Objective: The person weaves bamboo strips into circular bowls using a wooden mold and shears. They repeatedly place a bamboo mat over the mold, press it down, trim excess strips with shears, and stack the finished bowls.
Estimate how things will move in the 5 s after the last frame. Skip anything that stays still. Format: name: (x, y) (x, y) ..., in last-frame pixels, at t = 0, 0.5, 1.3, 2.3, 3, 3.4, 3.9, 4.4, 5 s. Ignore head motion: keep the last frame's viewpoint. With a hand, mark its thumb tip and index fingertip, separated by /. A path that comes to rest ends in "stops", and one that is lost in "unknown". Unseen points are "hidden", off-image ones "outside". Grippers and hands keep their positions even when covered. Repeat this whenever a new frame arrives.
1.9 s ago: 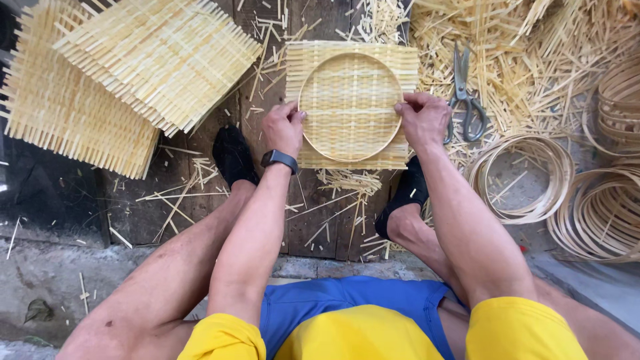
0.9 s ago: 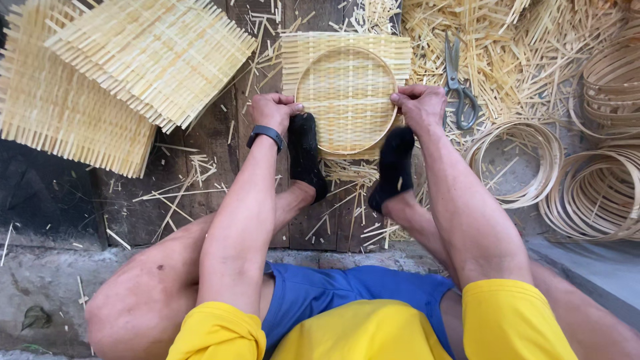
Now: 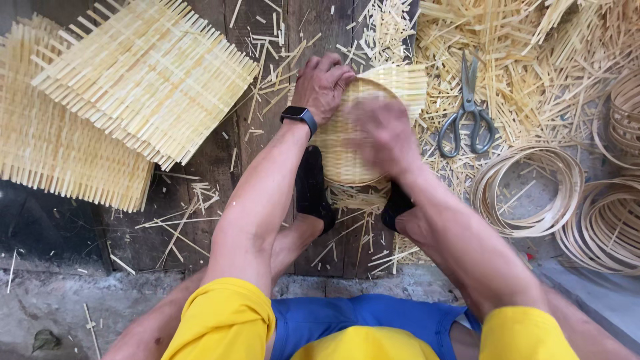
woven bamboo mat: (352, 135) (350, 134) (342, 88) (329, 107) (369, 92) (376, 95) (375, 96) (380, 100) (351, 106)
round wooden mold: hidden hidden (343, 137) (364, 129) (371, 139) (372, 138) (369, 137) (373, 141) (370, 146)
metal shears: (467, 108) (467, 108) (456, 117) (423, 134) (425, 126) (436, 115) (442, 140) (425, 123) (425, 124)
left hand: (353, 77)/(349, 75) (345, 72)/(337, 85) (334, 179)/(317, 140) (367, 156)/(351, 102) (368, 165)/(380, 107) (389, 152)/(350, 102) (389, 149)/(344, 106) (387, 162)/(356, 105) (371, 176)/(374, 111)
right hand: (345, 142)/(345, 110) (377, 71)/(374, 89) (441, 155)/(467, 137) (427, 149)/(445, 147) (445, 132)/(453, 134) (436, 137)/(465, 123) (441, 156)/(471, 140) (432, 139)/(455, 130) (442, 130)/(453, 130)

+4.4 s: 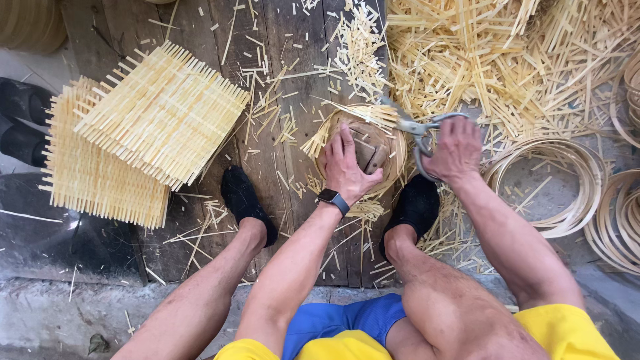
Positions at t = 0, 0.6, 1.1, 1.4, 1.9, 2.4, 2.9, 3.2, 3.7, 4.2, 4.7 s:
woven bamboo mat: (362, 114) (335, 123) (347, 103) (313, 123) (335, 98) (353, 104) (360, 117) hidden hidden hidden hidden
round wooden mold: (361, 153) (359, 158) (352, 148) (359, 144) (363, 142) (349, 147) (352, 159) (352, 165) (351, 167) (361, 165) (364, 166)
metal shears: (418, 129) (418, 129) (420, 126) (426, 126) (432, 122) (409, 134) (414, 135) (405, 133) (411, 134) (468, 110) (468, 110)
left hand: (378, 172)/(339, 122) (364, 186)/(356, 125) (370, 171)/(340, 121) (364, 172)/(367, 113) (346, 167)/(383, 121) (369, 170)/(359, 136) (363, 190)/(369, 153) (352, 197)/(367, 149) (347, 200)/(364, 148) (364, 118)/(359, 118) (356, 115)/(351, 111)
right hand: (428, 143)/(450, 133) (438, 133)/(449, 132) (431, 141)/(444, 129) (441, 134)/(443, 128) (436, 138)/(446, 121) (422, 147)/(429, 132) (430, 137)/(439, 131) (425, 137)/(434, 127) (431, 141)/(444, 140) (408, 149)/(416, 139) (396, 155)/(403, 149)

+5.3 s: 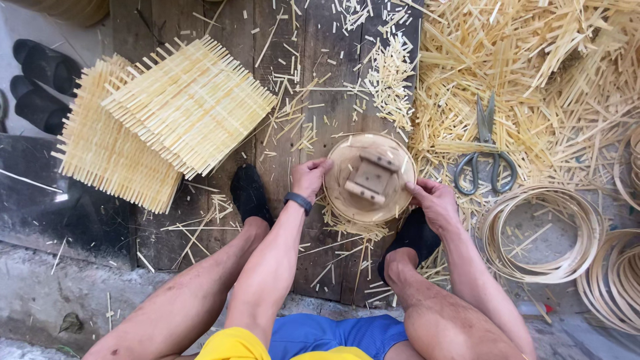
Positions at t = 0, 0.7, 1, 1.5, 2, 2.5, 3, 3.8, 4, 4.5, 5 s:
woven bamboo mat: hidden hidden hidden (369, 133) (377, 126) (346, 150) (349, 92) (313, 10) stops
round wooden mold: (370, 178) (360, 157) (367, 158) (361, 158) (367, 162) (450, 159) (461, 167) (374, 148) (383, 174) hidden hidden
woven bamboo mat: (191, 106) (191, 106) (191, 106) (191, 106) (191, 106) (191, 106) (191, 106) (186, 95) (185, 100) (371, 137) (363, 152)
left hand: (329, 161)/(327, 160) (334, 186)/(325, 170) (325, 179)/(326, 158) (326, 181)/(323, 161) (320, 167)/(326, 152) (302, 117)/(305, 125) (340, 145)/(347, 136) (245, 126)/(229, 103) (225, 118)/(223, 106) (345, 196)/(364, 178) (318, 153)/(311, 143)
right hand: (408, 185)/(407, 179) (386, 189)/(392, 184) (354, 205)/(405, 153) (354, 196)/(386, 160) (357, 198)/(401, 157) (476, 185)/(458, 163) (489, 194)/(477, 165) (400, 167)/(385, 153) (446, 176)/(424, 166) (442, 160)/(417, 155) (403, 168)/(410, 160)

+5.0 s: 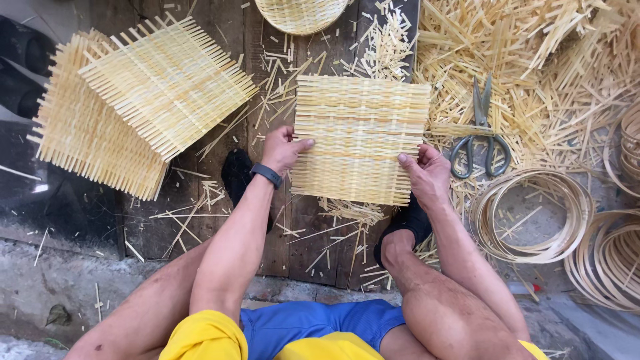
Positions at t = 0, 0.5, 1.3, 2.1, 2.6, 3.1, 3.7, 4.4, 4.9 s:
woven bamboo mat: (359, 140) (344, 130) (356, 142) (356, 142) (356, 142) (356, 142) (356, 142) (393, 135) (382, 143)
bamboo hoop: hidden hidden (484, 185) (360, 152) (354, 137) (358, 138) (375, 135) (381, 143) (378, 141)
left hand: (313, 142)/(305, 132) (306, 136)/(298, 123) (385, 177)/(387, 136) (294, 94)/(300, 116) (307, 131)/(305, 117) (316, 130)/(309, 126) (336, 122)/(331, 117) (380, 87)/(386, 79) (389, 80)/(387, 79)
right hand: (401, 155)/(407, 147) (447, 162)/(460, 154) (536, 229)/(539, 211) (438, 98)/(426, 120) (399, 138)/(405, 132) (410, 136)/(412, 137) (428, 140)/(434, 135) (341, 189)/(350, 148) (399, 99)/(407, 77)

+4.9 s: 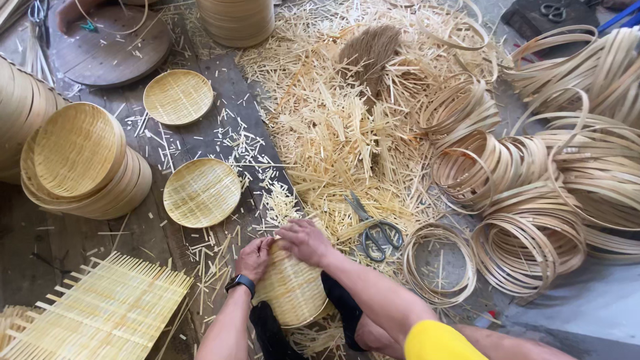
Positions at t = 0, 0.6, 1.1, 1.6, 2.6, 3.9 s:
round wooden mold: hidden hidden hidden hidden (281, 295) (296, 295)
metal shears: (371, 227) (371, 227) (371, 227) (371, 227) (356, 246) (326, 264)
woven bamboo mat: (288, 282) (283, 284) (284, 282) (278, 276) (303, 266) (264, 285)
left hand: (270, 240)/(270, 240) (265, 240)/(266, 244) (257, 239)/(253, 262) (265, 247)/(254, 255) (309, 304)/(275, 277) (314, 309)/(277, 273)
right hand: (281, 247)/(277, 233) (286, 239)/(291, 244) (294, 231)/(300, 248) (348, 201)/(359, 205) (360, 268)/(365, 260) (343, 271)/(350, 254)

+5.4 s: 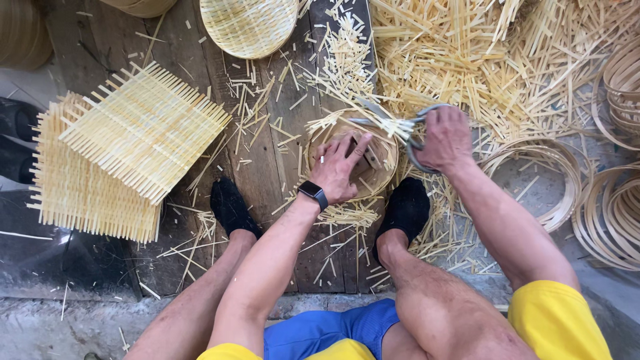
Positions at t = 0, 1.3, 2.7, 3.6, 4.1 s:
round wooden mold: (353, 159) (343, 160) (340, 165) (342, 165) (349, 170)
metal shears: (402, 128) (396, 128) (400, 127) (447, 106) (447, 106)
woven bamboo mat: (330, 122) (308, 124) (300, 151) hidden hidden
left hand: (349, 186)/(367, 132) (346, 199)/(364, 163) (374, 172)/(338, 132) (335, 127)/(323, 114) (356, 127)/(348, 124)
right hand: (420, 139)/(442, 122) (422, 130)/(432, 128) (420, 131)/(429, 118) (413, 146)/(418, 137) (384, 150)/(390, 152)

